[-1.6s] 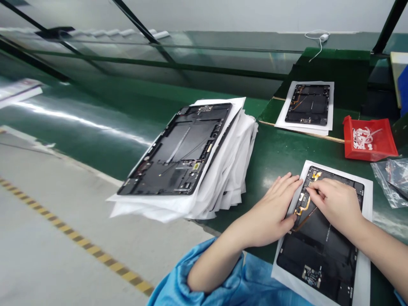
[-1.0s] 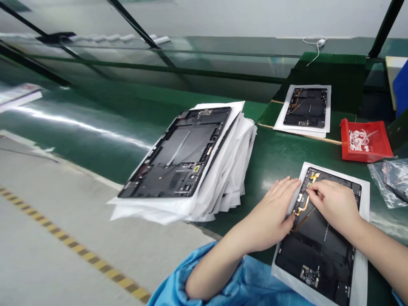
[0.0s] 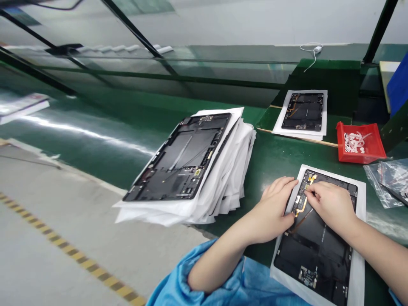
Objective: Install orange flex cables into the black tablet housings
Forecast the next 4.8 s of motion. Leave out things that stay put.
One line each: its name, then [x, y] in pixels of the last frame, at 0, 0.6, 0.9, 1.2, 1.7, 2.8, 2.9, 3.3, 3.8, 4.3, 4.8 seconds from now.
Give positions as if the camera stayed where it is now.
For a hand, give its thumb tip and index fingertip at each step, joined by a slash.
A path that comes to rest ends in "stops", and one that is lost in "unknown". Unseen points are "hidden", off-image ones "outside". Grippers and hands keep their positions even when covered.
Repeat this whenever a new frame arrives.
left hand: [287, 215]/[301, 183] [290, 210]/[301, 179] [290, 209]/[300, 180] [291, 207]/[299, 179] [291, 205]/[299, 179] [294, 204]/[300, 173] stops

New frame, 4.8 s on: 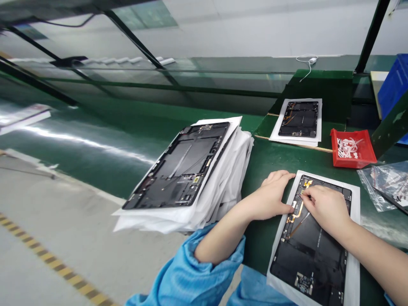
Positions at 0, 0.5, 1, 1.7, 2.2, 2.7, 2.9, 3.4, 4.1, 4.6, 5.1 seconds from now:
left hand: [292, 211]/[298, 177] [292, 211]/[298, 177] [291, 211]/[298, 178] [290, 210]/[298, 179] [289, 213]/[297, 179] [287, 209]/[296, 182] [284, 215]/[294, 192] [286, 218]/[295, 199] [284, 217]/[294, 200] [287, 214]/[293, 199] [288, 212]/[293, 198]

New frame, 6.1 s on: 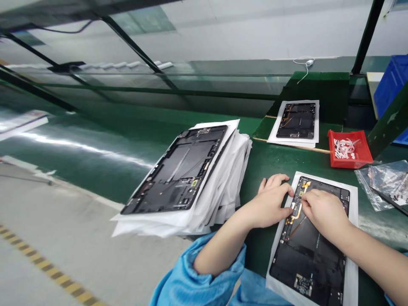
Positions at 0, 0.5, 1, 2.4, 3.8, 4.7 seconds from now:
black tweezers: [386, 199] [386, 199] [386, 199] [386, 199] [396, 209] [354, 212]
right hand: [305, 200]/[305, 205] [305, 200]/[305, 205] [308, 200]/[305, 204] [305, 198]/[303, 202] [383, 205]/[381, 201] unknown

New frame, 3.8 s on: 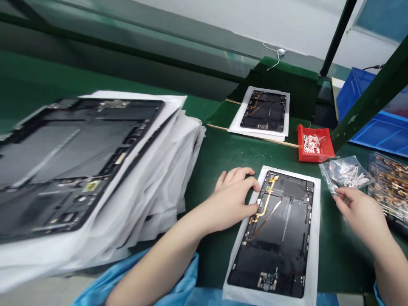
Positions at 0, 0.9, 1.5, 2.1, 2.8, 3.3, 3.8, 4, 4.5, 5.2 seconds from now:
black tweezers: [347, 198] [318, 204] [291, 210] [284, 220] [278, 220] [281, 221] [279, 222] [280, 223] [279, 225] [236, 267]

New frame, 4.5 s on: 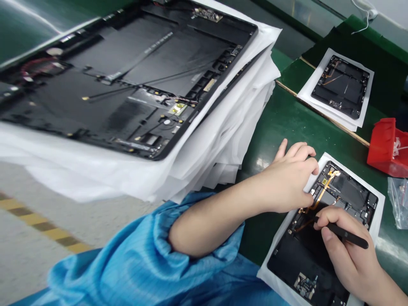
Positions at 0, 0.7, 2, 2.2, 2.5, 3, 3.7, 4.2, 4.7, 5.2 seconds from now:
black tweezers: [341, 231] [302, 266] [344, 278] [351, 280] [350, 209] [337, 202] [336, 225] [331, 220] stops
orange flex cable: [323, 191] [323, 191] [323, 191] [323, 191] [321, 191] [318, 192] stops
left hand: [305, 196]/[315, 180] [303, 193]/[312, 179] [310, 184]/[310, 173] [310, 184]/[311, 173] [312, 183]/[313, 171] [310, 183]/[313, 170] [310, 183]/[312, 171] [310, 182]/[314, 167] [312, 179]/[324, 165] [317, 178]/[337, 173]
right hand: [325, 229]/[320, 232] outside unknown

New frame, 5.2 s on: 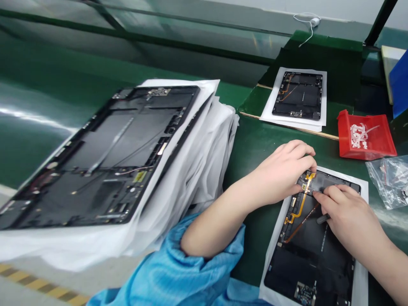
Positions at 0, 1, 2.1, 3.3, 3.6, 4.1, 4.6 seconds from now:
black tweezers: [323, 218] [324, 215] [326, 215] [328, 213] [331, 210] [334, 208] [333, 203]
left hand: [298, 185]/[312, 175] [303, 188]/[316, 172] [306, 190]/[317, 172] [311, 191]/[320, 175] [314, 190]/[320, 176] [314, 191]/[317, 180] [310, 182]/[311, 183]
right hand: [334, 203]/[314, 195] [333, 202]/[314, 195] [332, 204]/[317, 204] [335, 203]/[323, 208] [339, 204]/[325, 208] [331, 201]/[320, 202] [330, 199]/[321, 201]

